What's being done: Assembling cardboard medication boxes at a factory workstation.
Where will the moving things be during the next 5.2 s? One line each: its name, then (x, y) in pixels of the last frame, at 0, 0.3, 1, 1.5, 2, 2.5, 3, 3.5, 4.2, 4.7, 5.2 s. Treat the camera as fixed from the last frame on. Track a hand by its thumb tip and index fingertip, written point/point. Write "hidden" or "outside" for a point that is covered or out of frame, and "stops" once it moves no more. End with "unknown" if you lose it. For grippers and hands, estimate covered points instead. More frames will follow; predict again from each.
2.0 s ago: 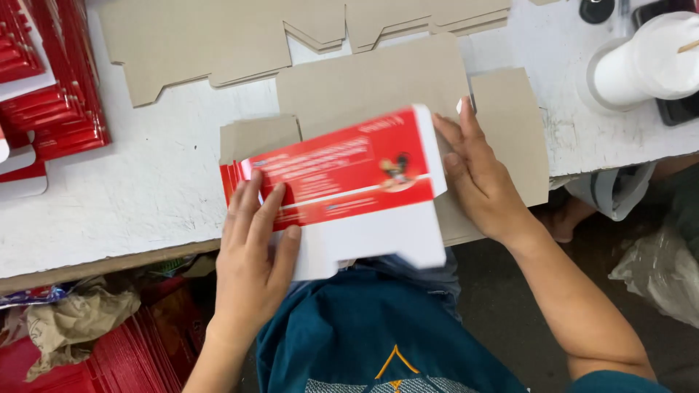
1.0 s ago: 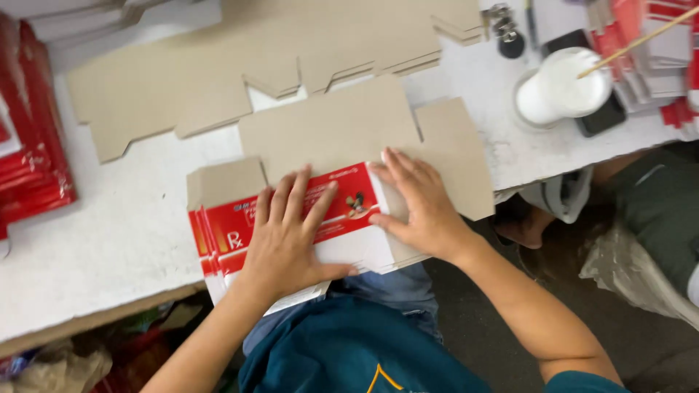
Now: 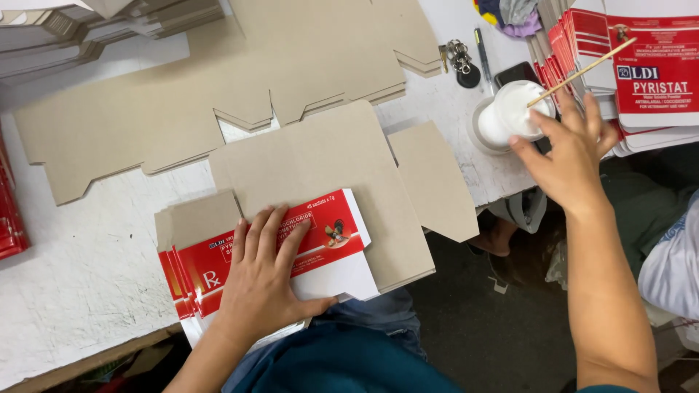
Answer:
red and white cardboard box blank: (311, 207) (310, 209) (306, 213) (302, 213) (293, 215) (290, 215) (290, 223) (299, 226) (296, 224) (298, 231) hidden
red and white cardboard box blank: (257, 66) (257, 66) (257, 66) (257, 66) (257, 66) (257, 66) (257, 66) (257, 66) (250, 54) (255, 48) (312, 251)
left hand: (340, 306)/(300, 222) (329, 302)/(307, 223) (332, 308)/(310, 233) (330, 308)/(311, 230) (328, 307)/(309, 229) (332, 309)/(310, 231) (374, 267)/(350, 213) (373, 256)/(349, 208) (371, 255)/(350, 206) (373, 258)/(350, 207) (359, 265)/(353, 232)
right hand: (512, 144)/(534, 121) (493, 175)/(480, 165) (364, 204)/(346, 196) (470, 192)/(442, 161) (369, 227)/(366, 178) (367, 225)/(367, 176) (366, 224)/(366, 176) (301, 106)/(265, 58) (282, 91)/(241, 77) (278, 73)/(269, 49) (364, 225)/(354, 183)

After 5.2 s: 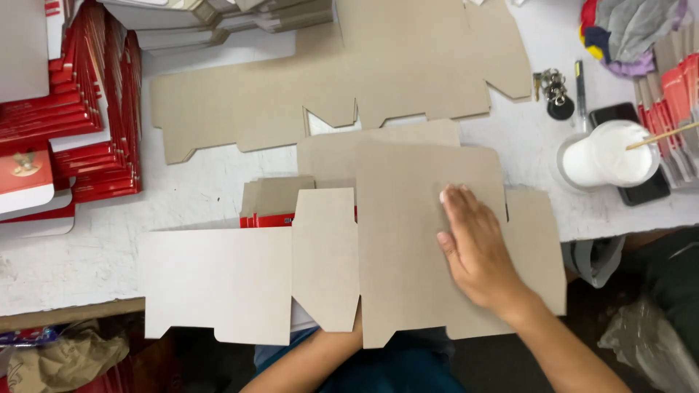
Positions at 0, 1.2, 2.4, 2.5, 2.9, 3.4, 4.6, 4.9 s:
red and white cardboard box blank: (377, 251) (392, 214) (386, 218) (385, 213) (382, 223) (383, 223) (374, 213) (375, 213)
left hand: (420, 275)/(419, 242) (323, 290)/(315, 246) (377, 299)/(357, 215) (382, 306)/(370, 214) (384, 308)/(368, 229) (386, 309)/(368, 230) (381, 307)/(368, 225) (387, 310)/(370, 226)
right hand: (436, 237)/(437, 196) (438, 194)/(448, 144) (419, 253)/(432, 183) (424, 248)/(438, 177) (460, 221)/(438, 199) (454, 222)/(430, 211) (443, 243)/(457, 196) (440, 243)/(454, 196)

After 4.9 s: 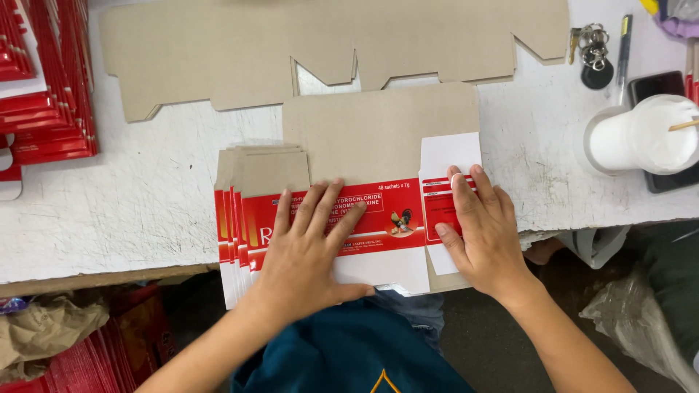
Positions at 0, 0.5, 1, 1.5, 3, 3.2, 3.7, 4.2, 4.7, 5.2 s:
red and white cardboard box blank: (349, 27) (349, 27) outside (314, 246) (375, 196) (373, 197) (376, 192) (405, 187) (400, 186) (379, 198)
left hand: (374, 297)/(359, 205) (437, 260)/(426, 202) (439, 262)/(428, 203) (438, 266)/(431, 212) (304, 273)/(276, 224) (303, 272)/(275, 223) (374, 282)/(359, 191) (379, 297)/(367, 192) (384, 290)/(369, 198) (372, 289)/(375, 210)
right hand: (437, 226)/(458, 174) (446, 174)/(465, 106) (419, 37)/outside (440, 276)/(417, 241) (410, 214)/(461, 137) (409, 214)/(458, 138) (408, 214)/(459, 137) (607, 164)/(673, 135) (621, 164)/(661, 146) (459, 213)/(443, 192)

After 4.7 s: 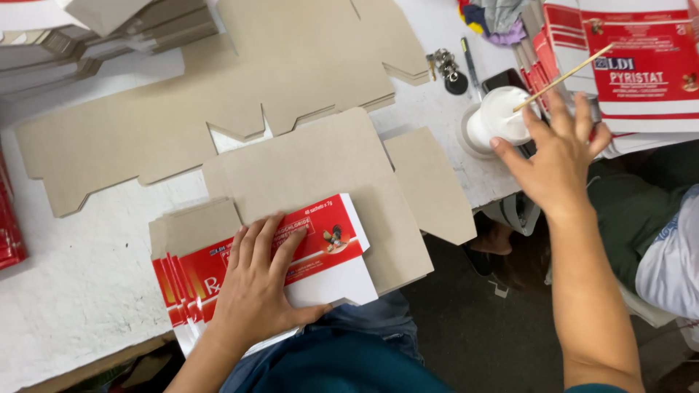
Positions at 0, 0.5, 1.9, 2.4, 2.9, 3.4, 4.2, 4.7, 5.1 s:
red and white cardboard box blank: (311, 213) (304, 223) (286, 229) (286, 228) (286, 230) (290, 232) hidden hidden hidden
red and white cardboard box blank: (251, 82) (251, 82) (251, 82) (251, 82) (251, 82) (250, 75) (285, 248) (293, 236) (308, 226)
left hand: (333, 312)/(296, 231) (322, 313)/(305, 240) (316, 317)/(301, 242) (323, 322)/(305, 242) (368, 268)/(344, 218) (367, 267)/(340, 219) (384, 271)/(369, 232) (341, 275)/(329, 244) (256, 343)/(220, 286)
right hand: (494, 148)/(517, 126) (377, 222)/(359, 208) (364, 241)/(360, 192) (361, 240)/(360, 191) (355, 185)/(348, 130) (306, 110)/(265, 71) (346, 236)/(337, 185) (341, 232)/(337, 183) (347, 233)/(348, 176)

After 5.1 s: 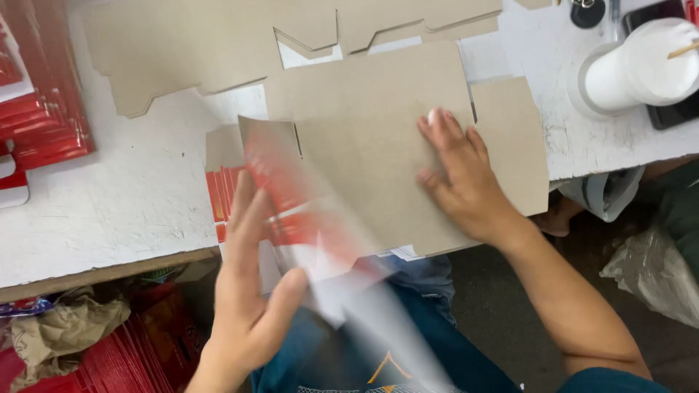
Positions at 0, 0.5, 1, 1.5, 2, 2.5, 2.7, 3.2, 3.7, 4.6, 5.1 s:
red and white cardboard box blank: (377, 169) (374, 162) (367, 167) (354, 172) (348, 170) (354, 163) (353, 161) (339, 168) (343, 167) (340, 182) (334, 178)
red and white cardboard box blank: (311, 16) (311, 16) (311, 16) (311, 16) (311, 16) (311, 16) (311, 16) (311, 16) (311, 16) (311, 16) outside
left hand: (316, 280)/(286, 215) (300, 255)/(273, 208) (377, 266)/(363, 168) (377, 267)/(363, 175) (381, 272)/(362, 178) (380, 268)/(361, 178) (375, 266)/(361, 177) (370, 269)/(360, 180) (374, 272)/(362, 179) (436, 235)/(419, 173) (435, 236)/(418, 175)
right hand: (419, 184)/(435, 119) (412, 202)/(443, 116) (413, 201)/(444, 117) (464, 169)/(445, 132) (448, 169)/(418, 152) (507, 214)/(477, 199) (587, 171)/(587, 116) (434, 192)/(448, 137) (431, 192)/(447, 136) (395, 30)/outside (442, 23)/outside

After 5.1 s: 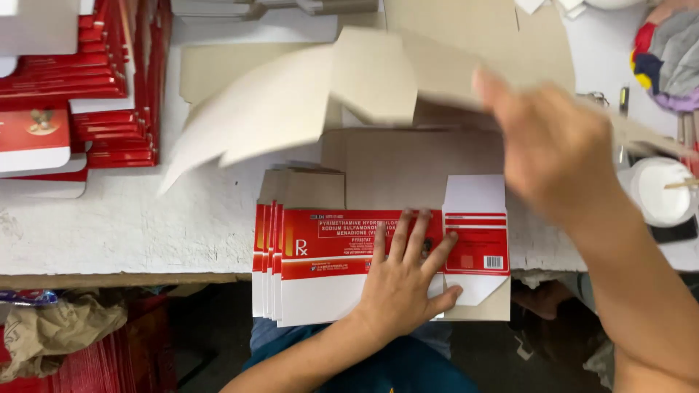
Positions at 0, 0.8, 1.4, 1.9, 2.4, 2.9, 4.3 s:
red and white cardboard box blank: (410, 76) (387, 231) (405, 222) (405, 215) (408, 213) (422, 214) (407, 217)
left hand: (458, 293)/(451, 234) (436, 279)/(440, 249) (329, 288)/(320, 236) (331, 281)/(318, 237) (406, 296)/(408, 216) (410, 316)/(415, 220) (404, 306)/(411, 231)
right hand: (505, 123)/(480, 93) (451, 236)/(466, 191) (459, 226)/(481, 179) (435, 247)/(480, 183) (436, 246)/(477, 187) (621, 211)/(673, 188) (470, 227)/(455, 218)

